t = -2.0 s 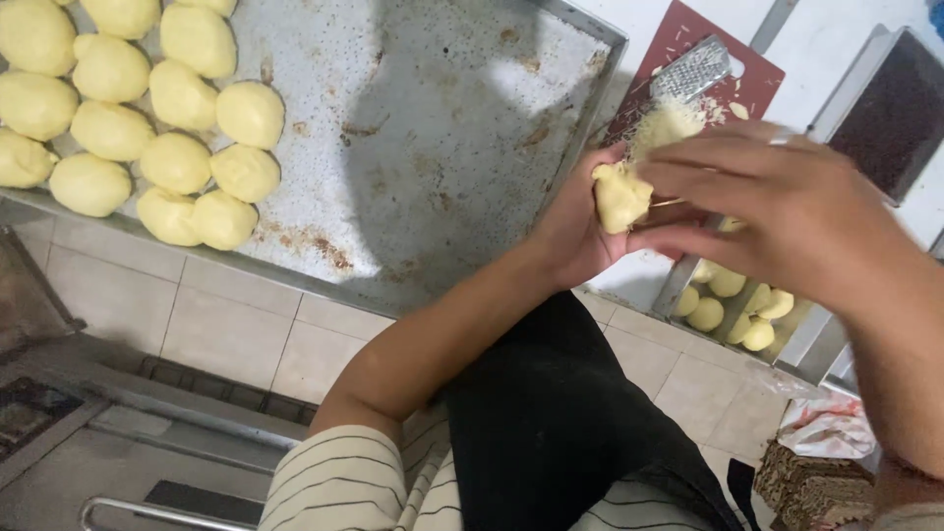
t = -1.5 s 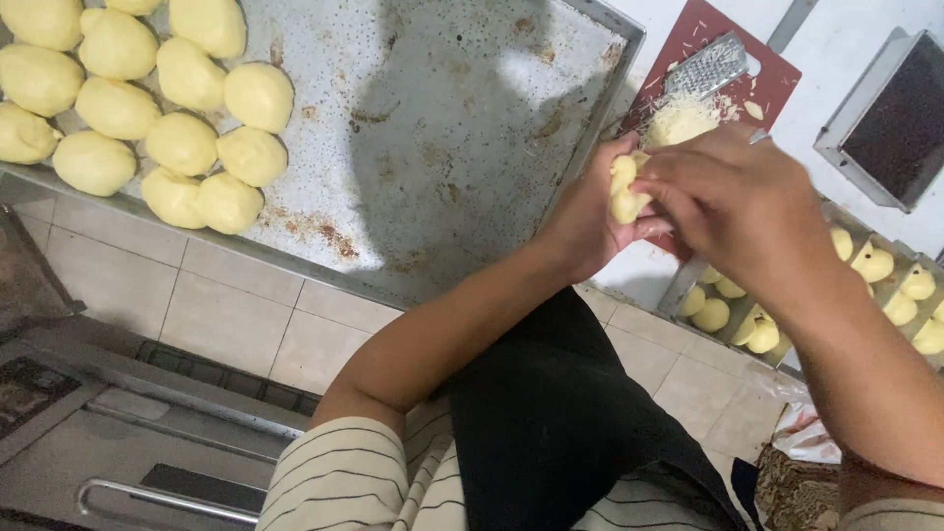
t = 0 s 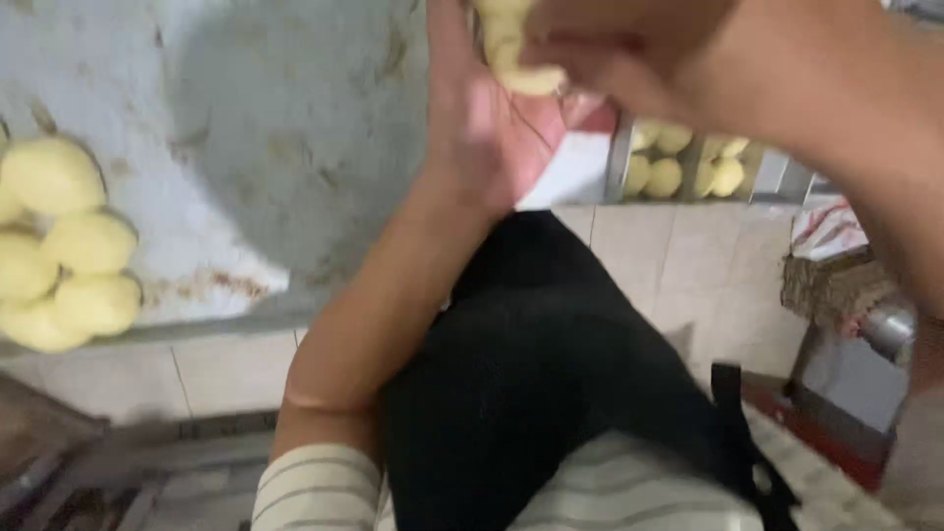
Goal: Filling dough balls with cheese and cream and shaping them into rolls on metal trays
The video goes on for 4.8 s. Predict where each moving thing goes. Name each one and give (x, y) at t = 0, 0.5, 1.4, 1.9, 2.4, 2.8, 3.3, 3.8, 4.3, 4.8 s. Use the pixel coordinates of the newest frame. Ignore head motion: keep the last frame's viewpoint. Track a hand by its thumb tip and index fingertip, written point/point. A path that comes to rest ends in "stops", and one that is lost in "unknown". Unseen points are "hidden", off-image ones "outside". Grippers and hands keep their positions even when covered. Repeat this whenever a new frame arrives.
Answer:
small yellow filled dough ball: (519, 41) (722, 44) (570, 159) (580, 145) (501, 208) (530, 218) (533, 204) (538, 189) (537, 177) (533, 169)
left hand: outside outside (556, 111)/(606, 106) (508, 101)/(594, 77) (483, 166)/(527, 151) (526, 168)/(581, 170) (505, 142)/(568, 128) (510, 135)/(581, 116) (510, 125)/(565, 116) (495, 116)/(565, 95)
right hand: (552, 50)/(552, 48) (707, 85)/(701, 85) (636, 163)/(633, 134) (611, 157)/(610, 142) (534, 208)/(515, 207) (574, 211)/(543, 226) (580, 219)/(557, 201) (603, 192)/(593, 197) (563, 179)/(549, 175) (548, 208)/(539, 159)

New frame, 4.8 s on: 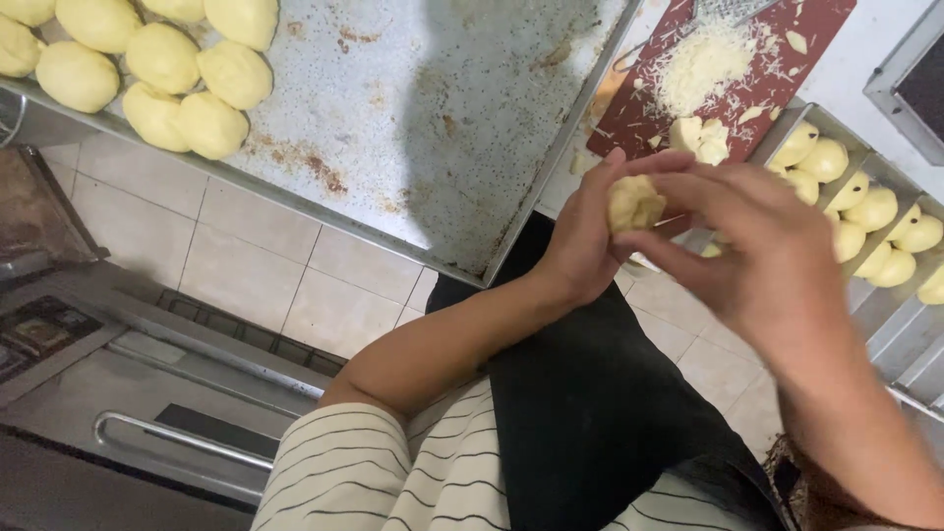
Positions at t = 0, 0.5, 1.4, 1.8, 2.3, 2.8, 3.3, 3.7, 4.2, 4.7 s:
small yellow filled dough ball: (634, 205) (626, 197) (661, 196) (631, 198) (619, 205) (616, 220) (626, 227) (623, 216) (621, 212) (620, 221)
left hand: (622, 149)/(690, 161) (615, 143)/(685, 159) (654, 151)/(700, 177) (605, 104)/(691, 108) (616, 118)/(697, 115) (624, 130)/(706, 136) (651, 144)/(728, 149) (630, 133)/(716, 131) (649, 154)/(716, 139) (625, 139)/(718, 141)
right hand: (634, 240)/(651, 194) (682, 225)/(649, 199) (682, 234)/(664, 189) (637, 220)/(668, 196) (623, 261)/(634, 199) (664, 244)/(637, 214) (641, 235)/(632, 218) (631, 275)/(640, 216) (647, 223)/(643, 204) (655, 261)/(632, 214)

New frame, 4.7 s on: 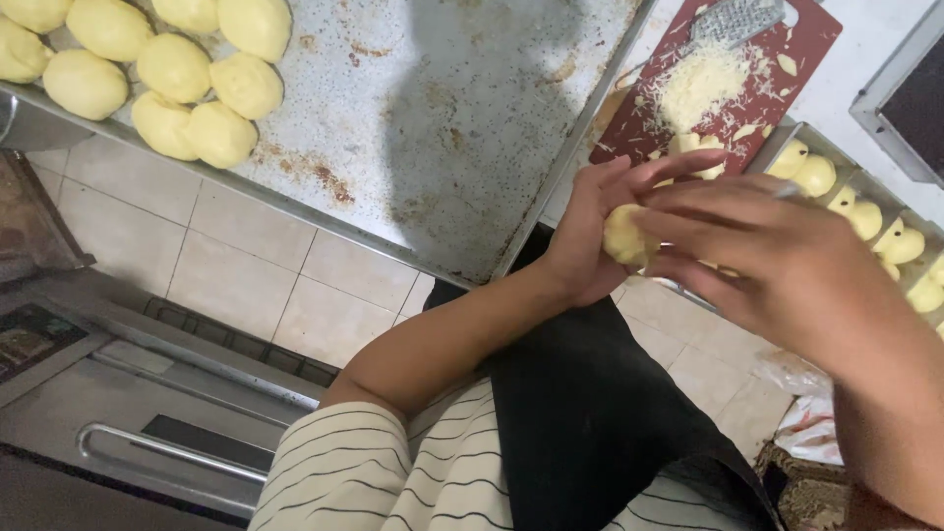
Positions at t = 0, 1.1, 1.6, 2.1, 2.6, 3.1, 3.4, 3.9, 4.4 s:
left hand: (632, 157)/(720, 160) (641, 173)/(706, 168) (633, 168)/(703, 175) (625, 165)/(698, 172) (629, 172)/(687, 171) (636, 172)/(680, 203) (643, 178)/(683, 188) (645, 173)/(706, 164) (651, 171)/(700, 158)
right hand: (663, 273)/(642, 228) (644, 243)/(648, 232) (654, 253)/(639, 232) (679, 256)/(661, 225) (648, 232)/(630, 226) (690, 224)/(640, 232) (646, 239)/(645, 224) (662, 238)/(638, 238) (685, 247)/(680, 237)

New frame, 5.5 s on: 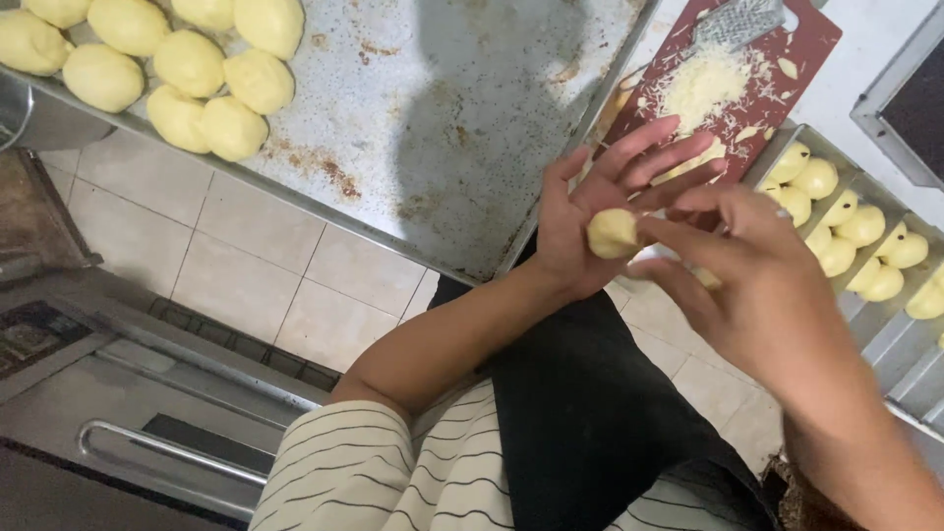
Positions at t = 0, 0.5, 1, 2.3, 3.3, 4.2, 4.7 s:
small yellow filled dough ball: (614, 233) (623, 245) (625, 230) (638, 230) (634, 225) (641, 234) (648, 226)
left hand: (590, 148)/(674, 124) (617, 159)/(701, 139) (608, 155)/(693, 124) (647, 160)/(724, 140) (648, 169)/(725, 123) (658, 159)/(725, 137) (668, 156)/(732, 126)
right hand: (632, 264)/(638, 225) (659, 253)/(636, 248) (697, 272)/(675, 242) (673, 244)/(669, 235) (660, 246)/(636, 219) (667, 262)/(662, 243) (688, 240)/(680, 230)

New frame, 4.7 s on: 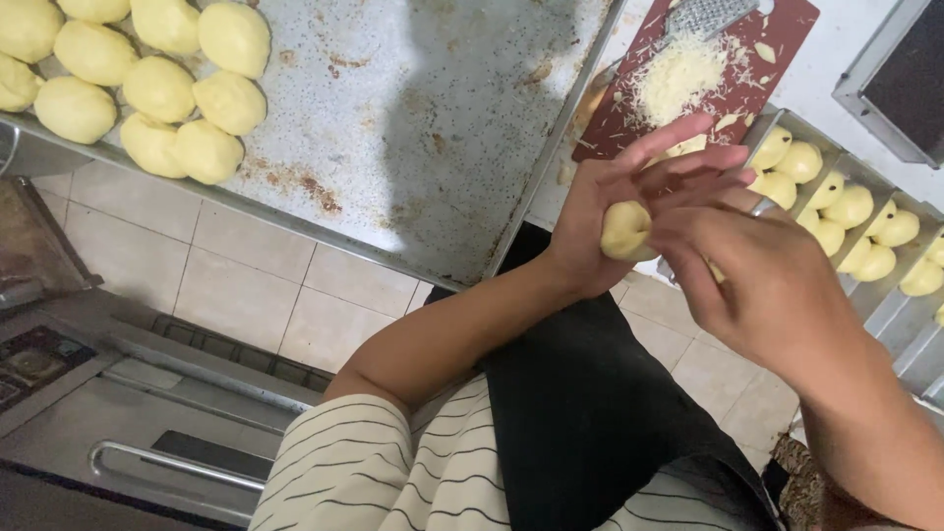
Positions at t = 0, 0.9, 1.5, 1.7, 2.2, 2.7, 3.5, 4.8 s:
small yellow filled dough ball: (627, 230) (653, 228) (618, 225) (614, 227) (604, 226) (615, 236) (621, 222) (610, 220)
left hand: (642, 160)/(707, 124) (596, 137)/(682, 124) (620, 161)/(696, 143) (620, 166)/(678, 133) (600, 160)/(664, 124) (622, 168)/(674, 130) (633, 175)/(675, 113) (605, 153)/(667, 113)
right hand: (666, 243)/(658, 233) (662, 261)/(647, 225) (662, 250)/(667, 236) (608, 275)/(636, 228) (647, 244)/(627, 233) (649, 237)/(638, 236) (644, 230)/(650, 222) (677, 250)/(609, 224)

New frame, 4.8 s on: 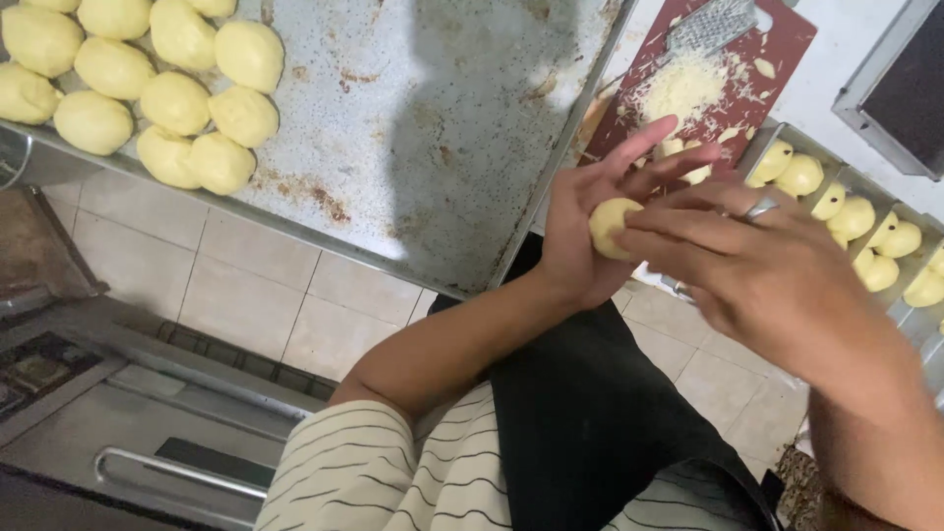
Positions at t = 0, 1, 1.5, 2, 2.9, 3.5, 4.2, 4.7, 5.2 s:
small yellow filled dough ball: (617, 227) (623, 216) (636, 210) (648, 204) (850, 321) (794, 285) (811, 294) (820, 296) (811, 294)
left hand: (612, 162)/(673, 123) (612, 164)/(668, 117) (686, 190)/(692, 113) (726, 164)/(752, 75) (868, 331)/(848, 289) outside (897, 226)/(891, 196) (848, 224)/(889, 185) (790, 224)/(824, 161)
right hand: (684, 257)/(616, 232) (645, 231)/(650, 211) (633, 238)/(651, 183) (674, 231)/(665, 172) (860, 343)/(854, 309) (800, 298)/(811, 287) (813, 341)/(823, 297) (803, 310)/(830, 294) (784, 312)/(828, 300)

